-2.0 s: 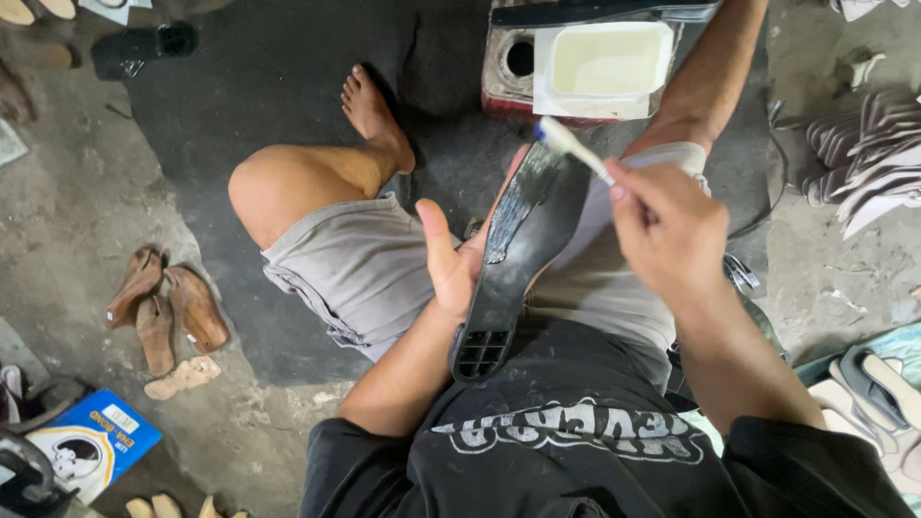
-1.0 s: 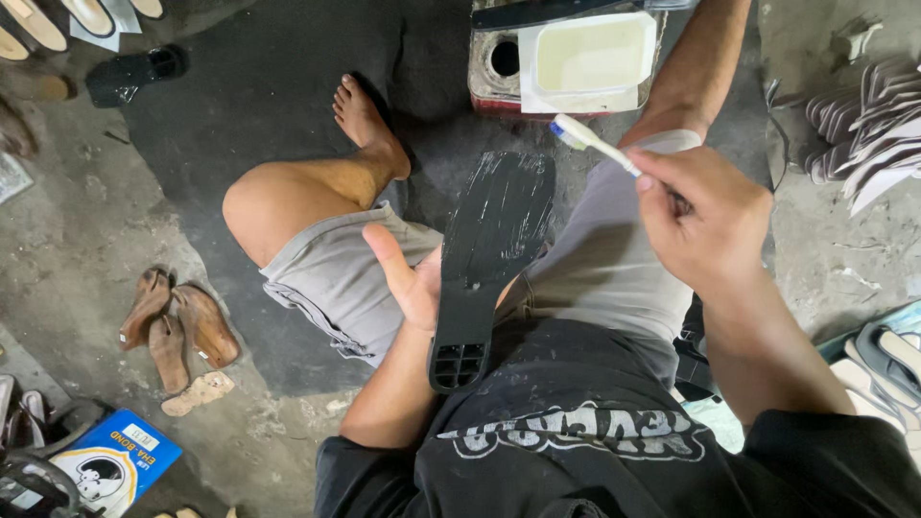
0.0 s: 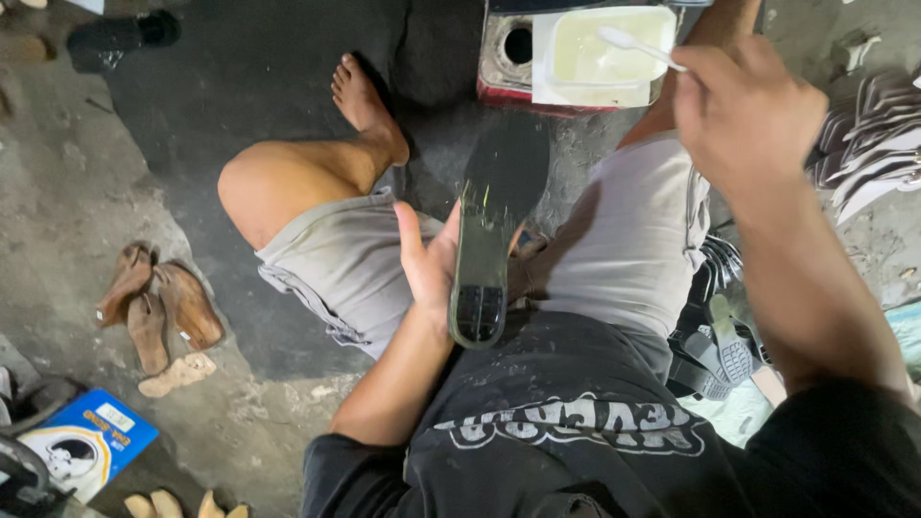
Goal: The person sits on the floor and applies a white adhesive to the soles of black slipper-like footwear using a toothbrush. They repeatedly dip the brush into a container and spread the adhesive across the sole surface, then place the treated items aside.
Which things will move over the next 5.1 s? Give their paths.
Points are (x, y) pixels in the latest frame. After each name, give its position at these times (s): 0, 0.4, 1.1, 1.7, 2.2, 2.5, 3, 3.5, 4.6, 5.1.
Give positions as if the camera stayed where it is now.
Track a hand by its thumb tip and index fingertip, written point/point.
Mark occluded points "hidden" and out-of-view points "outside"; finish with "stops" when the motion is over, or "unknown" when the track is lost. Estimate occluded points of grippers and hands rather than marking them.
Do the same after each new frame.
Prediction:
white and blue toothbrush: (655, 53) (551, 215) (550, 240) (553, 276) (583, 287) (645, 160) (639, 258) (643, 57) (602, 226) (596, 222)
black shoe sole: (495, 227) (517, 199) (517, 198) (508, 196) (504, 191) (514, 218) (506, 152) (471, 161) (394, 130) (398, 277)
left hand: (394, 206)/(488, 177) (383, 196)/(511, 155) (378, 217)/(507, 150) (356, 208)/(496, 147) (347, 198)/(500, 155) (345, 223)/(509, 185) (410, 201)/(509, 136) (449, 212)/(473, 157) (464, 244)/(459, 164) (513, 243)/(486, 218)
right hand: (693, 88)/(682, 73) (583, 221)/(577, 202) (585, 242)/(577, 231) (593, 265)/(582, 255) (615, 281)/(604, 274) (680, 182)/(681, 169) (567, 284)/(564, 243) (666, 80)/(662, 69) (621, 220)/(625, 213) (618, 216)/(627, 208)

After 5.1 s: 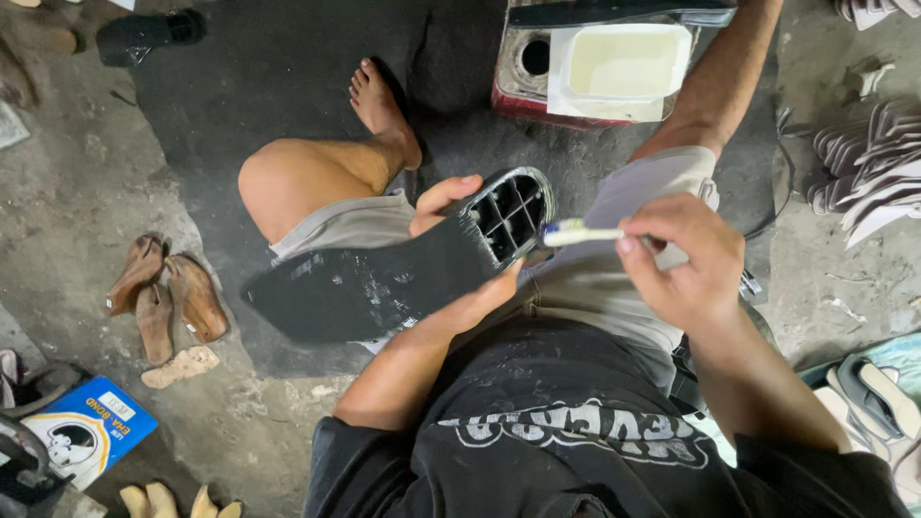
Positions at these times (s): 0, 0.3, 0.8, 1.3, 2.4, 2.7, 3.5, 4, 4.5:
white and blue toothbrush: (604, 235) (580, 266) (553, 202) (555, 177) (564, 141) outside outside (774, 60) (785, 104)
black shoe sole: (410, 276) (444, 306) (432, 299) (26, 234) (160, 98) (178, 79) stops
black shoe sole: hidden hidden hidden hidden hidden outside outside (561, 224) (560, 255)
left hand: (522, 250)/(498, 224) (531, 244)/(486, 230) (503, 239)/(460, 208) (38, 270)/(29, 210) (335, 172)/(337, 178) (358, 204)/(355, 202) (600, 199)/(565, 139) (553, 186)/(599, 116) (481, 193)/(581, 176)
right hand: (626, 230)/(635, 223) (601, 262)/(606, 253) (576, 210)/(578, 198) (564, 189)/(567, 174) (543, 163)/(556, 148) outside outside (784, 87)/(808, 59) (821, 119)/(814, 107)

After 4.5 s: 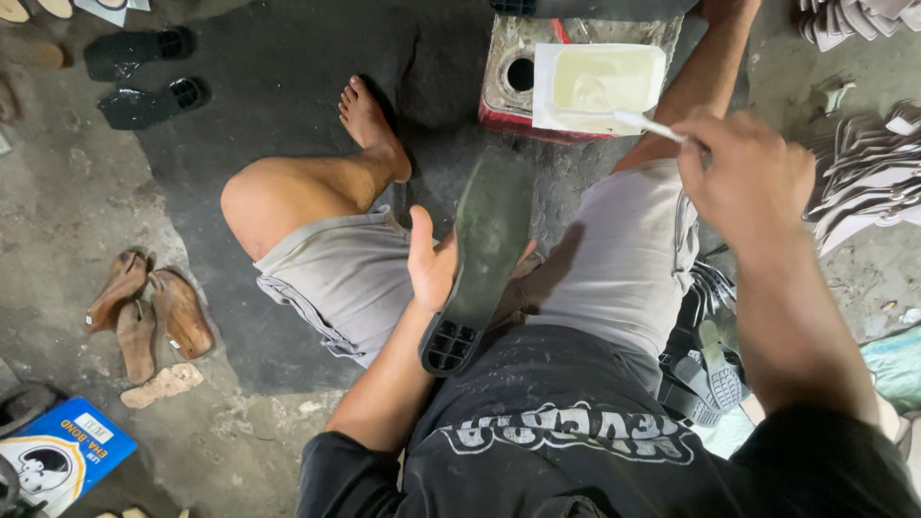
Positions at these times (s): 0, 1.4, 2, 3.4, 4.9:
white and blue toothbrush: (662, 129) (602, 164) (587, 213) (560, 264) (619, 265)
black shoe sole: (481, 262) (500, 267) (495, 267) (522, 218) (490, 166)
left hand: (410, 208)/(499, 192) (386, 229)/(519, 200) (382, 224)/(507, 199) (405, 206)/(524, 184) (443, 209)/(496, 158)
right hand: (691, 142)/(685, 132) (617, 189)/(614, 183) (617, 221)/(612, 212) (583, 266)/(571, 254) (553, 291)/(559, 251)

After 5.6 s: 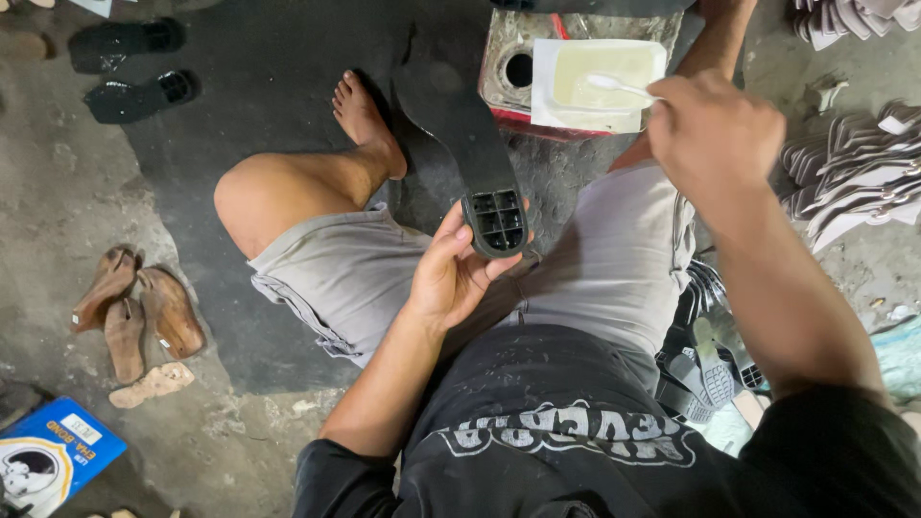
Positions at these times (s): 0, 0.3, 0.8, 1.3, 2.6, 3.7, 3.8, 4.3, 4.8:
white and blue toothbrush: (636, 92) (621, 198) (584, 247) (586, 256) (535, 188) outside outside outside (682, 382)
black shoe sole: (468, 151) (455, 143) (401, 168) (420, 305) (227, 217) (185, 152) stops
black shoe sole: hidden hidden hidden hidden hidden outside outside outside (611, 223)
left hand: (467, 228)/(493, 192) (466, 241)/(491, 190) (466, 272)/(457, 191) (518, 255)/(509, 238) (188, 219)/(209, 221) (352, 220)/(349, 211) (333, 216)/(326, 204) (311, 234)/(289, 223) (551, 142)/(619, 142)
right hand: (662, 105)/(658, 101) (634, 214)/(631, 191) (602, 248)/(605, 240) (603, 246)/(606, 236) (544, 201)/(542, 187) outside outside outside (664, 338)/(669, 323)

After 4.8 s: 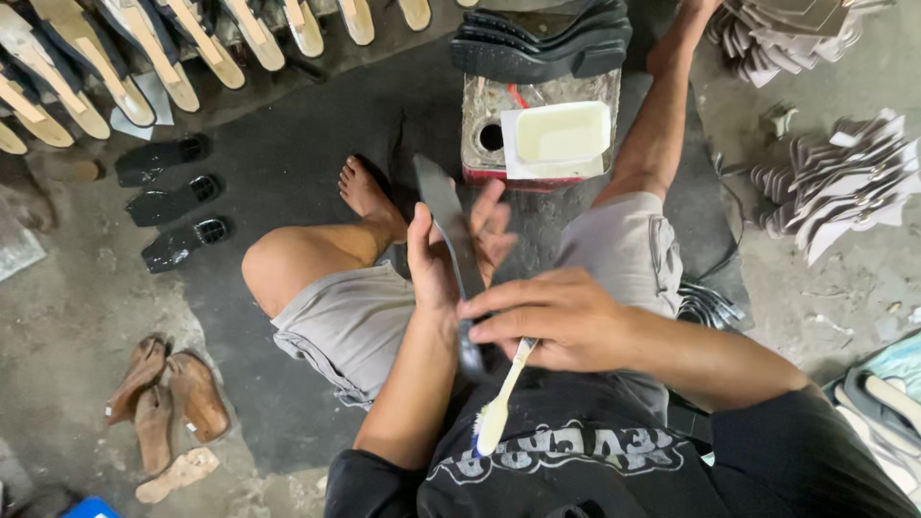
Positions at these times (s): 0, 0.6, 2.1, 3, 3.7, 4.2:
white and blue toothbrush: (511, 377) (587, 143) (537, 219) (550, 295) (599, 173) (524, 286)
black shoe sole: (455, 259) (464, 315) (479, 306) (460, 290) (476, 276) (490, 249)
left hand: (415, 204)/(469, 198) (433, 269)/(484, 243) (371, 290)/(486, 257) (356, 274)/(459, 244) (379, 262)/(472, 230) (373, 260)/(479, 210)
right hand: (502, 344)/(489, 329) (607, 150)/(601, 142) (558, 233)/(553, 225) (574, 284)/(563, 280) (619, 178)/(619, 175) (542, 284)/(541, 275)

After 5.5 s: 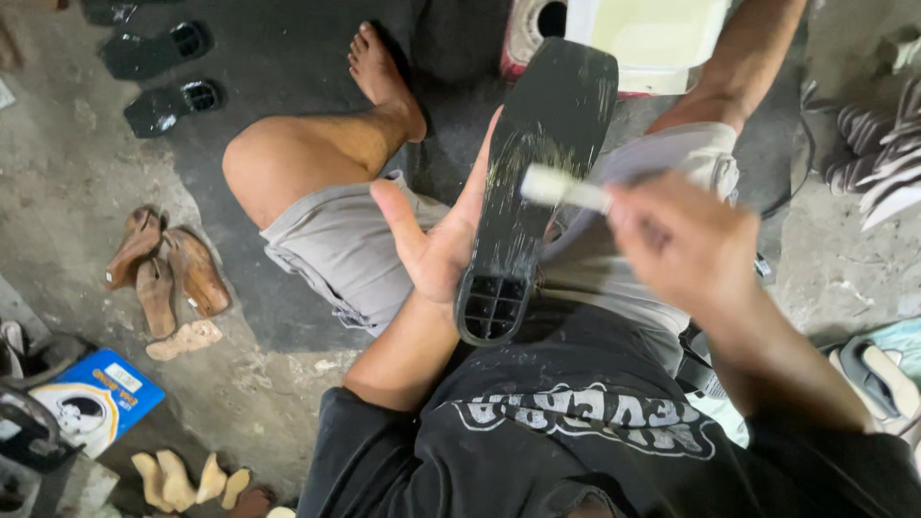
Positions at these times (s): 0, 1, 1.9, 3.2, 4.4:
white and blue toothbrush: (587, 196) (672, 82) (617, 175) (580, 186) (557, 144)
black shoe sole: (530, 190) (505, 130) (501, 123) (462, 283) (204, 182)
left hand: (357, 186)/(513, 116) (497, 213)/(525, 158) (508, 237)/(510, 200) (497, 230)/(477, 200) (170, 195)/(211, 160)
right hand: (617, 208)/(609, 202) (677, 110)/(688, 87) (637, 192)/(641, 174) (593, 208)/(595, 196) (569, 158)/(571, 146)

